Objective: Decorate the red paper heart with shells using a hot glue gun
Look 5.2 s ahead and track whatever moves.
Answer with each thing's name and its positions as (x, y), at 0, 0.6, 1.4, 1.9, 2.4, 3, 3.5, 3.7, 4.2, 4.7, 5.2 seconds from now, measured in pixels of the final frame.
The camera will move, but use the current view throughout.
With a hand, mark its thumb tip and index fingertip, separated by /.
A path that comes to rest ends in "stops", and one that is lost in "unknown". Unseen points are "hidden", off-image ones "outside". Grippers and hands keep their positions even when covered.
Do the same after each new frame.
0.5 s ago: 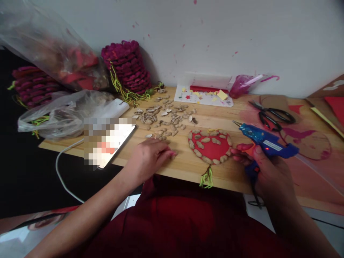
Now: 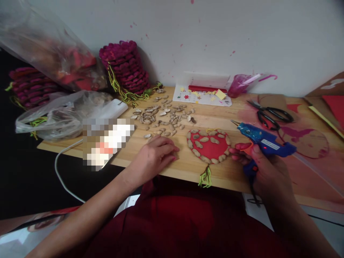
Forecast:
tan oval shell: hidden (174, 149) (174, 149) (174, 149) (175, 150) (177, 150) (179, 150) (179, 150) (186, 148) (215, 147) (215, 145)
left hand: (176, 155)/(179, 151) (157, 136)/(162, 135) (170, 149)/(173, 146) unknown

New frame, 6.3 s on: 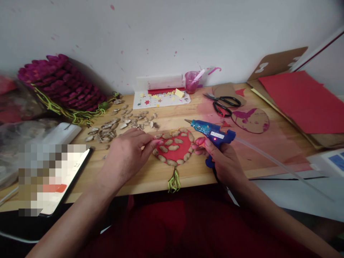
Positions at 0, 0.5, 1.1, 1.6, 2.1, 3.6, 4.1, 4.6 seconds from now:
blue hot glue gun: (213, 132) (214, 131) (213, 131) (213, 132) (213, 132) (216, 134) (234, 170) (234, 175)
tan oval shell: (173, 148) (173, 148) (173, 148) (171, 150) (172, 150) hidden (173, 156) (171, 163)
left hand: (158, 141)/(154, 145) (166, 162)/(173, 157) (154, 151)/(158, 151) (168, 149)/(170, 148) (172, 150)/(173, 149) (169, 149)/(172, 151) (172, 161)/(170, 150) (170, 167)/(168, 155)
right hand: (204, 140)/(199, 142) (204, 139)/(199, 140) (203, 139)/(198, 139) (203, 139)/(198, 139) (203, 139)/(197, 140) (207, 142)/(201, 145) (228, 190)/(214, 194) (226, 198)/(218, 209)

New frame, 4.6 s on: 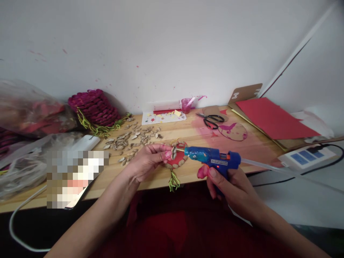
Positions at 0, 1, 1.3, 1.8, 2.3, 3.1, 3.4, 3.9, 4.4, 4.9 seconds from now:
blue hot glue gun: (212, 156) (211, 155) (210, 155) (209, 155) (208, 155) (205, 161) (206, 161) (207, 160) (205, 158) (207, 139)
tan oval shell: (174, 153) (173, 154) (173, 153) (173, 152) (170, 148) (171, 147) (170, 147) (170, 147) (170, 146) (172, 150)
left hand: (173, 154)/(172, 151) (173, 155)/(172, 151) (172, 154)/(171, 151) (173, 153)/(172, 150) (169, 150)/(169, 147) (170, 149)/(169, 147) (169, 149)/(168, 147) (169, 149)/(168, 147) (169, 147)/(168, 147) (168, 150)/(170, 151)
right hand: (208, 168)/(206, 182) (206, 166)/(209, 185) (205, 165)/(209, 184) (204, 164)/(205, 181) (204, 165)/(207, 185) (201, 174)/(206, 193) (201, 173)/(205, 190) (202, 173)/(204, 189) (201, 170)/(207, 188) (201, 146)/(197, 148)

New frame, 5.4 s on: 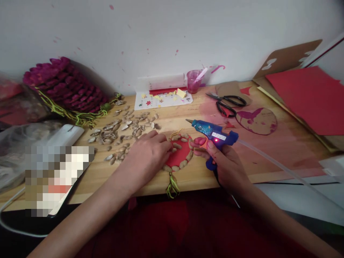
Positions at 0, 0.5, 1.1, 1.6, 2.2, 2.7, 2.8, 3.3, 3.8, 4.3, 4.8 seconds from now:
left hand: (171, 151)/(171, 152) (172, 153)/(176, 151) (171, 152)/(173, 155) (161, 143)/(162, 144) (173, 150)/(176, 153) (173, 150)/(177, 152) (168, 151)/(176, 151) (172, 163)/(177, 154) (171, 163)/(176, 154) (172, 167)/(172, 163) (172, 169)/(173, 163)

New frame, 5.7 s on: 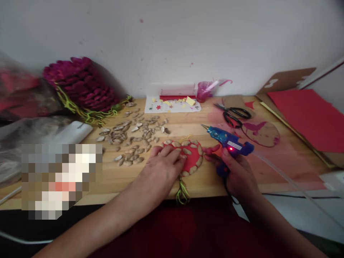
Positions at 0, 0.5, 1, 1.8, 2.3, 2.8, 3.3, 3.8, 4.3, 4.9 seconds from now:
left hand: (179, 168)/(187, 161) (186, 173)/(187, 161) (188, 172)/(186, 162) (187, 174)/(186, 167) (186, 174)/(184, 170) (186, 173)/(185, 167) (185, 174)/(185, 168) (185, 174)/(185, 170) (185, 175)/(185, 170) (188, 173)/(187, 165)

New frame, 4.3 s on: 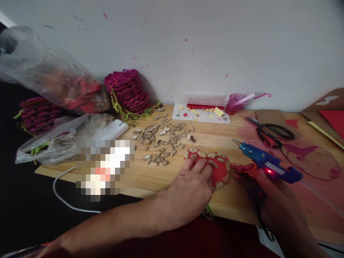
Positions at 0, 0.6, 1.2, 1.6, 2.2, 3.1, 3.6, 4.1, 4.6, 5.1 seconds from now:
left hand: (210, 188)/(209, 182) (212, 186)/(212, 178) (211, 184)/(210, 178) (212, 186)/(211, 177) (214, 187)/(214, 176) (166, 138)/(170, 137) (180, 169)/(184, 172) (171, 163)/(174, 164) (173, 167)/(176, 165) (174, 171)/(178, 173)

